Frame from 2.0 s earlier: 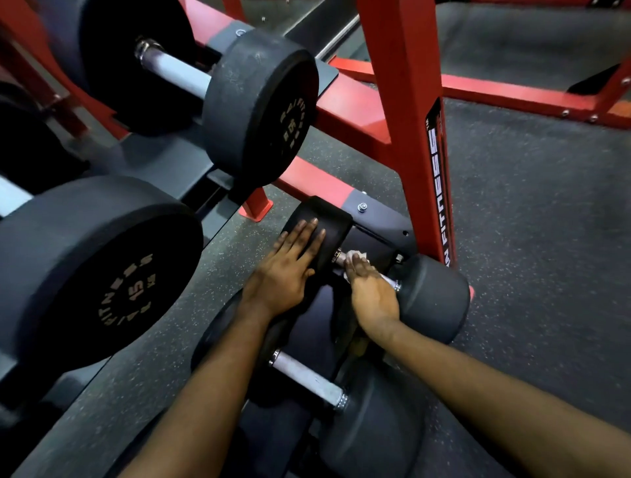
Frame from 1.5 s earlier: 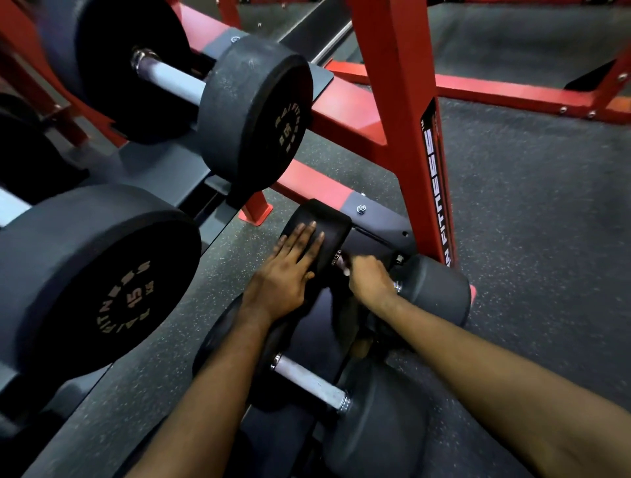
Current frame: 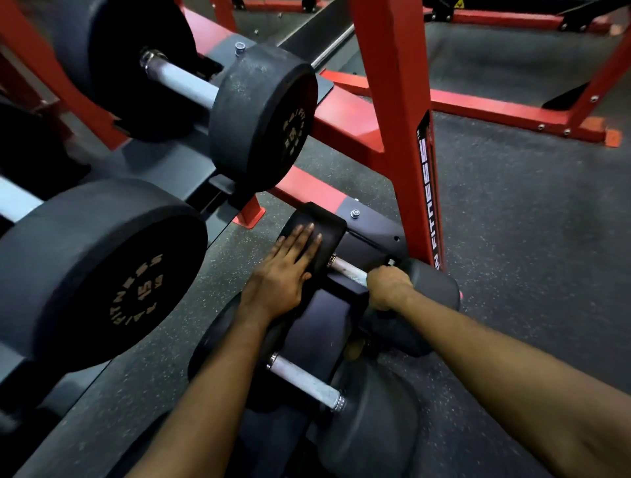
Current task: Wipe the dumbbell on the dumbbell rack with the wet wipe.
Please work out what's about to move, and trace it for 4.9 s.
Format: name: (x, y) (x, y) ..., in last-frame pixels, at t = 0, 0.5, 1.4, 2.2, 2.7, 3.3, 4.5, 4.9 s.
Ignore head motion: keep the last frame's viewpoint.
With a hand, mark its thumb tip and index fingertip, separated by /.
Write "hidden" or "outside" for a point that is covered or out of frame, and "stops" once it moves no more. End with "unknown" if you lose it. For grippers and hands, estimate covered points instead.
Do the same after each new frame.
white wet wipe: hidden hidden (372, 298) (373, 279) (373, 267) (353, 290) hidden (337, 284)
right hand: (377, 292)/(375, 284) (372, 300)/(378, 275) (367, 302)/(375, 294) (367, 298)/(371, 297) (377, 259)/(380, 259) (343, 278)/(352, 277) (380, 277)/(374, 275) (332, 283)/(327, 285)

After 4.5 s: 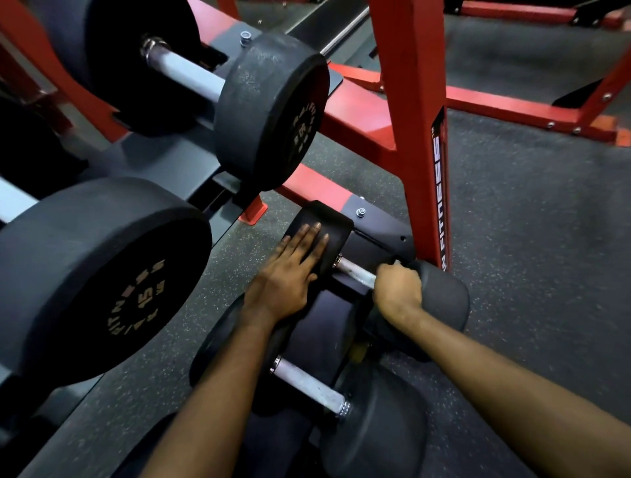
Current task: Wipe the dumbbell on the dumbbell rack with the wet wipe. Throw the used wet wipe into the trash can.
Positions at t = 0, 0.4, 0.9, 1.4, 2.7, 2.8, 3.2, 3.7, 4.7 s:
white wet wipe: hidden (343, 286) (340, 276) (341, 273) hidden hidden hidden (357, 274) (469, 284)
left hand: (310, 275)/(320, 235) (310, 275)/(321, 235) (310, 274)/(322, 235) (311, 273)/(322, 235) (309, 273)/(320, 235) (310, 273)/(320, 236) (309, 274)/(321, 235) (307, 275)/(320, 232) (396, 280)/(395, 276)
right hand: (388, 280)/(382, 277) (338, 285)/(332, 286) (336, 275)/(332, 271) (334, 274)/(339, 268) (362, 289)/(372, 284) (362, 283)/(373, 281) (382, 283)/(378, 285) (363, 280)/(354, 275) (497, 289)/(489, 283)

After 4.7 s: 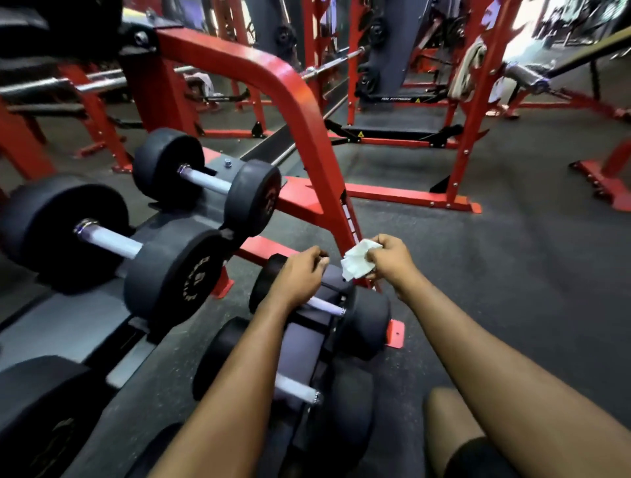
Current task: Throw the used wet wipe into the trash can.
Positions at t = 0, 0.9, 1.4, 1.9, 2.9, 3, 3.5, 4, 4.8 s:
white wet wipe: (360, 259) outside outside hidden hidden hidden hidden hidden hidden
left hand: (324, 260)/(325, 262) outside outside unknown
right hand: (374, 261)/(366, 254) outside outside unknown

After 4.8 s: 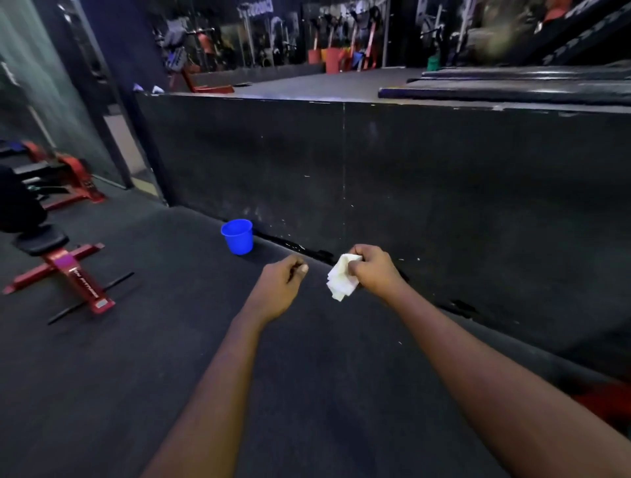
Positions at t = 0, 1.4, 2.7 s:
white wet wipe: (343, 276) (242, 151) (221, 178)
left hand: (302, 268)/(303, 276) (225, 150)/(225, 154) (207, 176)/(208, 178)
right hand: (356, 269)/(349, 270) (247, 147)/(243, 149) (223, 178)/(221, 176)

